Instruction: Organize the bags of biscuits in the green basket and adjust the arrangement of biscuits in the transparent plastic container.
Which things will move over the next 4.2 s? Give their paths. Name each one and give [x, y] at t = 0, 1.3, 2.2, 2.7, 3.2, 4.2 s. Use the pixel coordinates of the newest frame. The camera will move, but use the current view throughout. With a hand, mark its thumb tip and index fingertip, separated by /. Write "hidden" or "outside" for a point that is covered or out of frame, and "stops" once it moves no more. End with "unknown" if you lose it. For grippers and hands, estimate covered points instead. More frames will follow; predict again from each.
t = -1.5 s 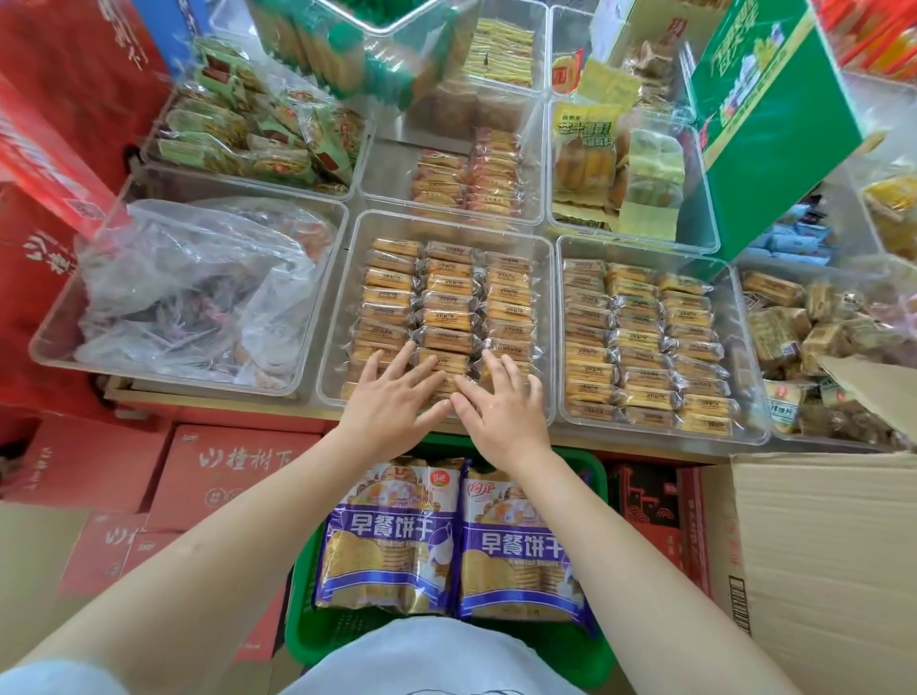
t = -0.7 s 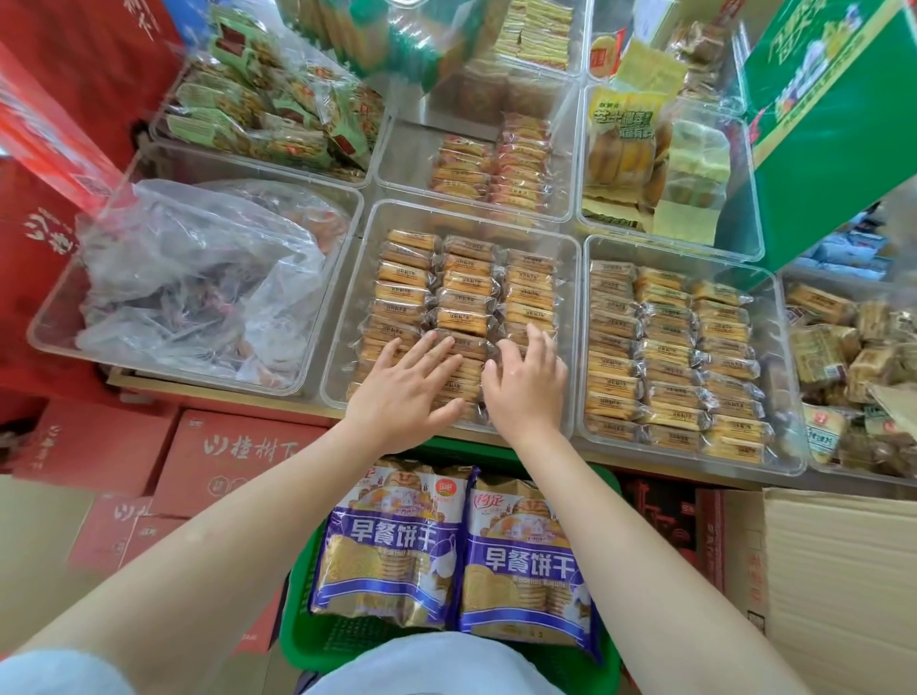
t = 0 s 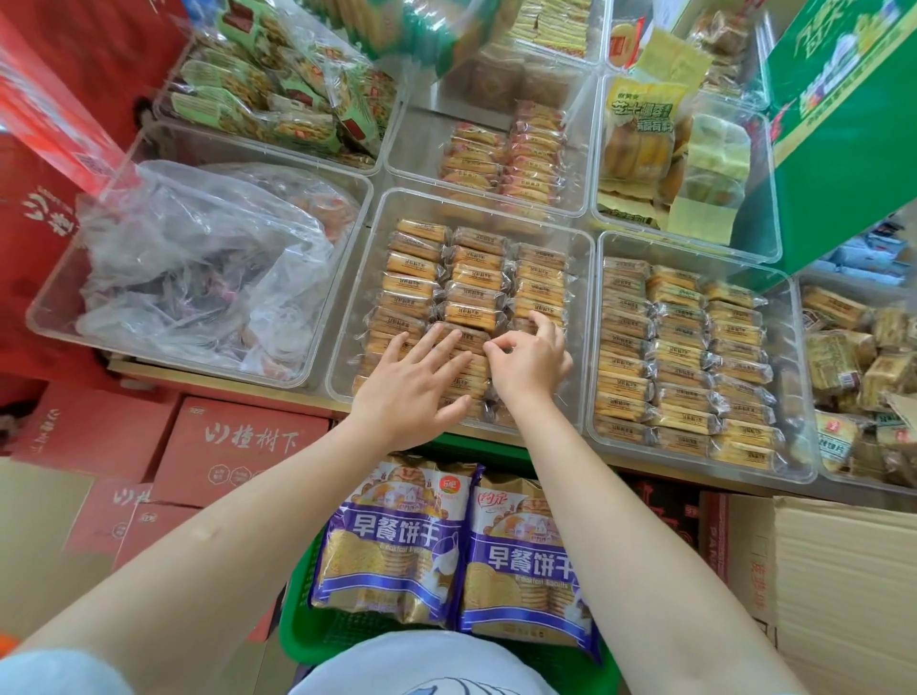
left hand: [473, 390]/[470, 341] [468, 378]/[459, 322] [457, 374]/[454, 327] [424, 415]/[416, 374] [556, 430]/[555, 424] [620, 451]/[609, 428]
right hand: [487, 339]/[485, 346] [484, 316]/[496, 331] [493, 382]/[484, 384] [455, 418]/[464, 404] [671, 435]/[655, 425] [647, 424]/[652, 428]

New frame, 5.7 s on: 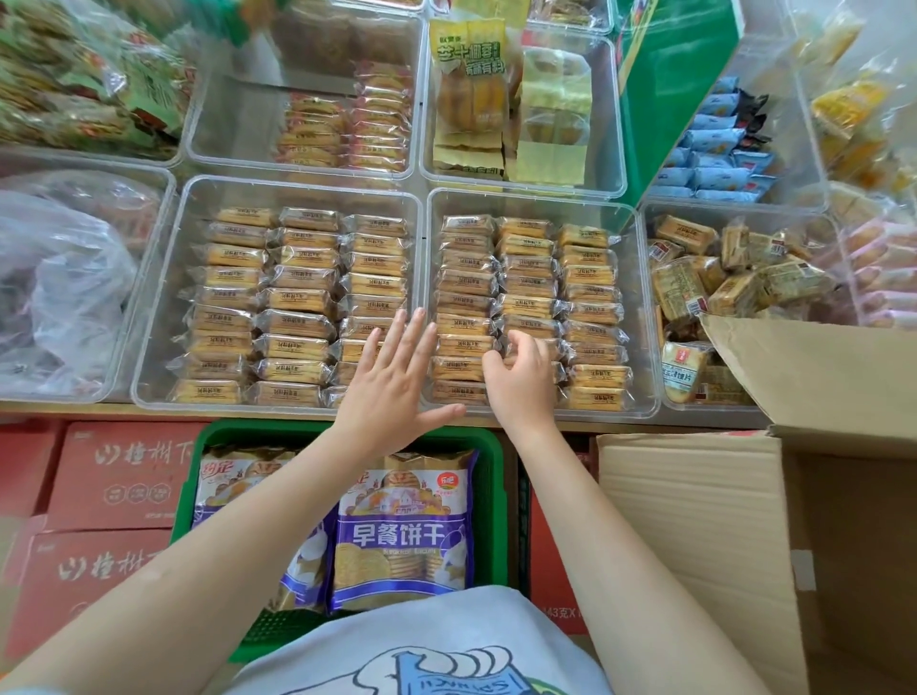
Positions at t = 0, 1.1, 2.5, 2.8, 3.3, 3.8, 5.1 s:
left hand: [466, 402]/[429, 319] [493, 390]/[484, 340] [467, 322]/[466, 277] [468, 320]/[470, 272] [466, 311]/[472, 276] [472, 304]/[480, 263] [476, 264]/[468, 226]
right hand: [493, 348]/[509, 329] [528, 329]/[515, 342] [510, 253]/[494, 267] [530, 237]/[512, 249] [480, 235]/[486, 241] [490, 227]/[483, 236] [500, 181]/[494, 200]

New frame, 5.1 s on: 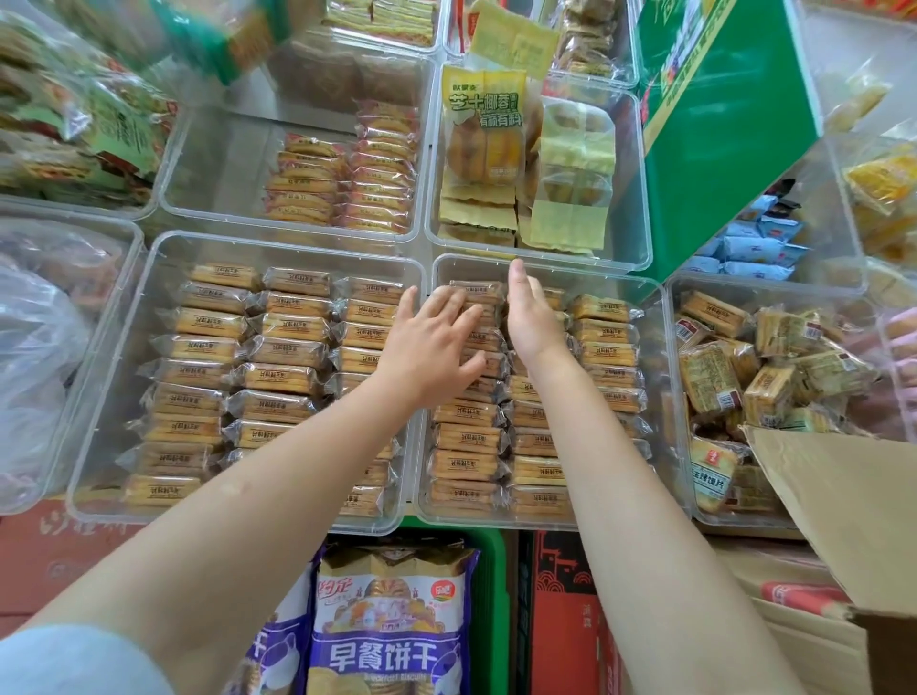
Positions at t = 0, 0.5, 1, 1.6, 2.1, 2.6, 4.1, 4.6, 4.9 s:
left hand: [486, 345]/[477, 297] [480, 342]/[473, 307] [472, 339]/[467, 285] [467, 286]/[446, 284] [454, 311]/[443, 305] [460, 351]/[455, 332] [457, 491]/[439, 467] [464, 479]/[452, 432] [497, 495]/[495, 438]
right hand: [518, 259]/[507, 271] [509, 269]/[498, 278] [492, 285]/[506, 284] [521, 286]/[513, 286] [509, 286]/[507, 294] [511, 340]/[508, 339] [502, 453]/[508, 465] [506, 438]/[504, 446] [555, 435]/[546, 424]

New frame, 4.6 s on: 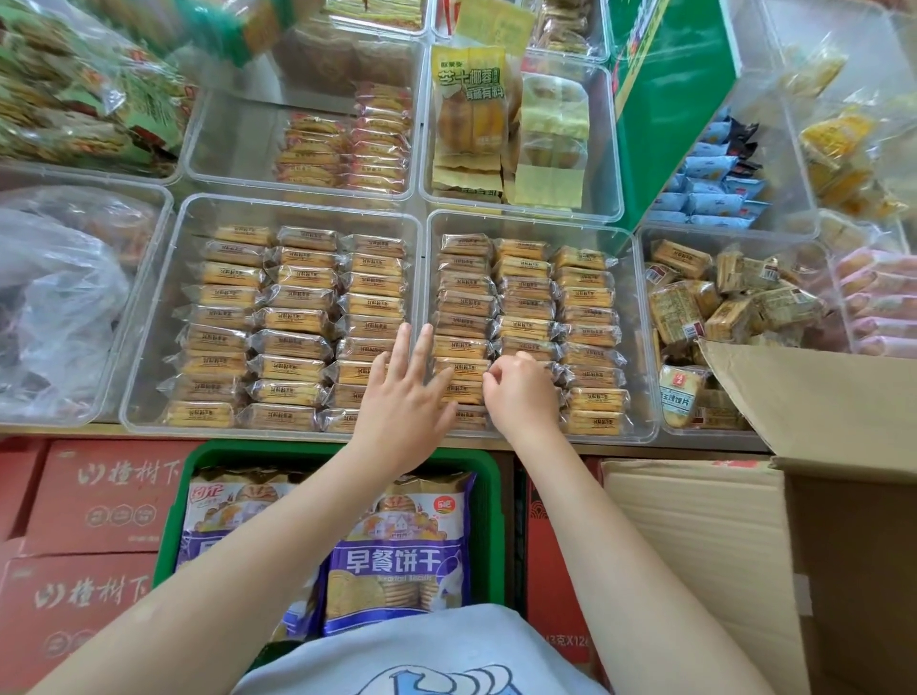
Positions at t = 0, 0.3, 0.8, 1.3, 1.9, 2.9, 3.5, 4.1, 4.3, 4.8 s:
left hand: [459, 395]/[448, 362] [487, 406]/[485, 364] [514, 411]/[508, 366] [526, 434]/[519, 395] [522, 387]/[513, 370] [515, 361]/[514, 362] [506, 350]/[487, 337] [516, 336]/[495, 339] [512, 337]/[492, 338] [508, 337]/[491, 336]
right hand: [495, 365]/[494, 375] [537, 360]/[531, 353] [561, 364]/[566, 370] [559, 389]/[571, 400] [557, 361]/[564, 368] [561, 366]/[563, 370] [555, 343]/[559, 336] [555, 342]/[556, 348] [559, 335]/[555, 340] [560, 336]/[559, 342]

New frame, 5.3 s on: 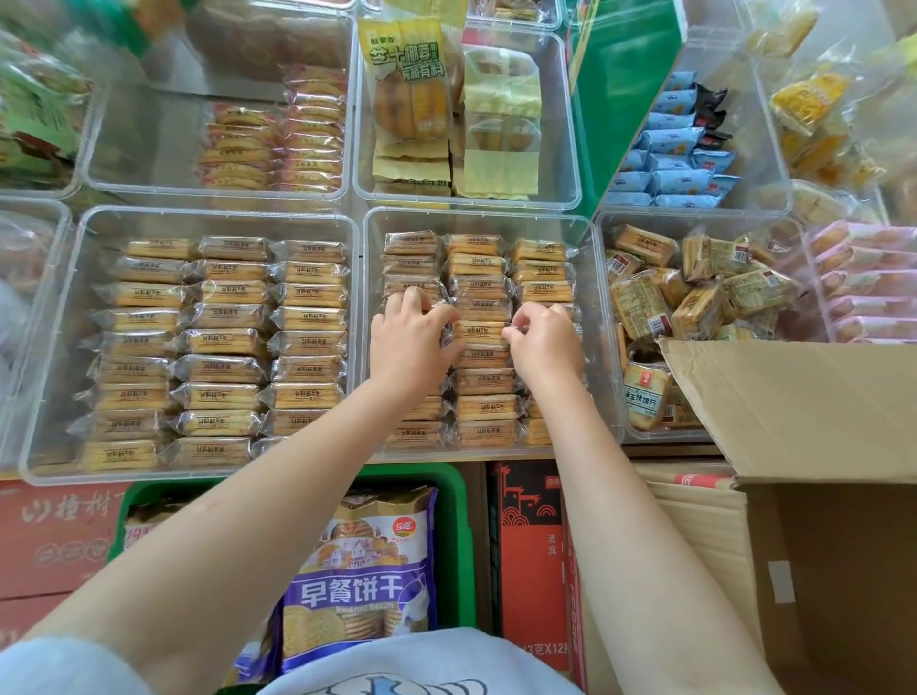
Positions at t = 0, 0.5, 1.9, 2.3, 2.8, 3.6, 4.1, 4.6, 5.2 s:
left hand: [465, 335]/[452, 308] [465, 336]/[452, 311] [458, 277]/[441, 285] [443, 282]/[435, 259] [446, 282]/[436, 288] [454, 256]/[433, 258] [446, 254]/[435, 261] [448, 255]/[440, 242] [455, 256]/[454, 237]
right hand: [511, 321]/[516, 327] [525, 321]/[523, 326] [502, 280]/[506, 283] [507, 250]/[505, 245] [494, 275]/[512, 280] [504, 256]/[502, 250] [503, 257]/[516, 257] [518, 238]/[514, 244] [513, 238]/[509, 243]

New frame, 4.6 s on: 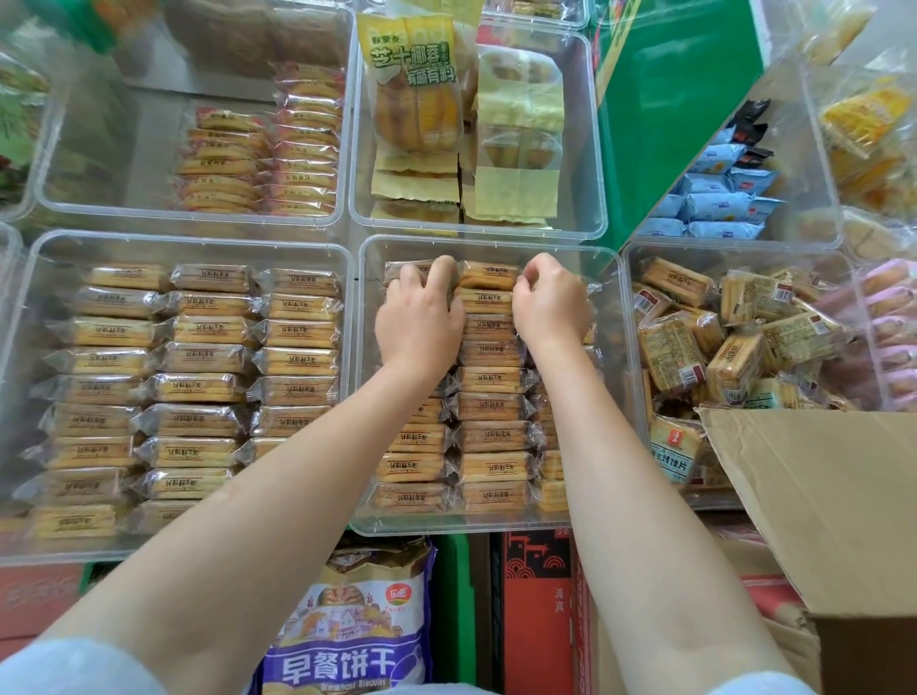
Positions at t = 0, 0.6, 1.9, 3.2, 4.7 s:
left hand: [454, 290]/[445, 273] [462, 291]/[461, 267] [550, 354]/[547, 294] [555, 353]/[555, 297] [548, 442]/[556, 383]
right hand: [534, 271]/[529, 276] [528, 271]/[523, 275] [594, 302]/[600, 305] [603, 286]/[605, 284] [594, 379]/[603, 380]

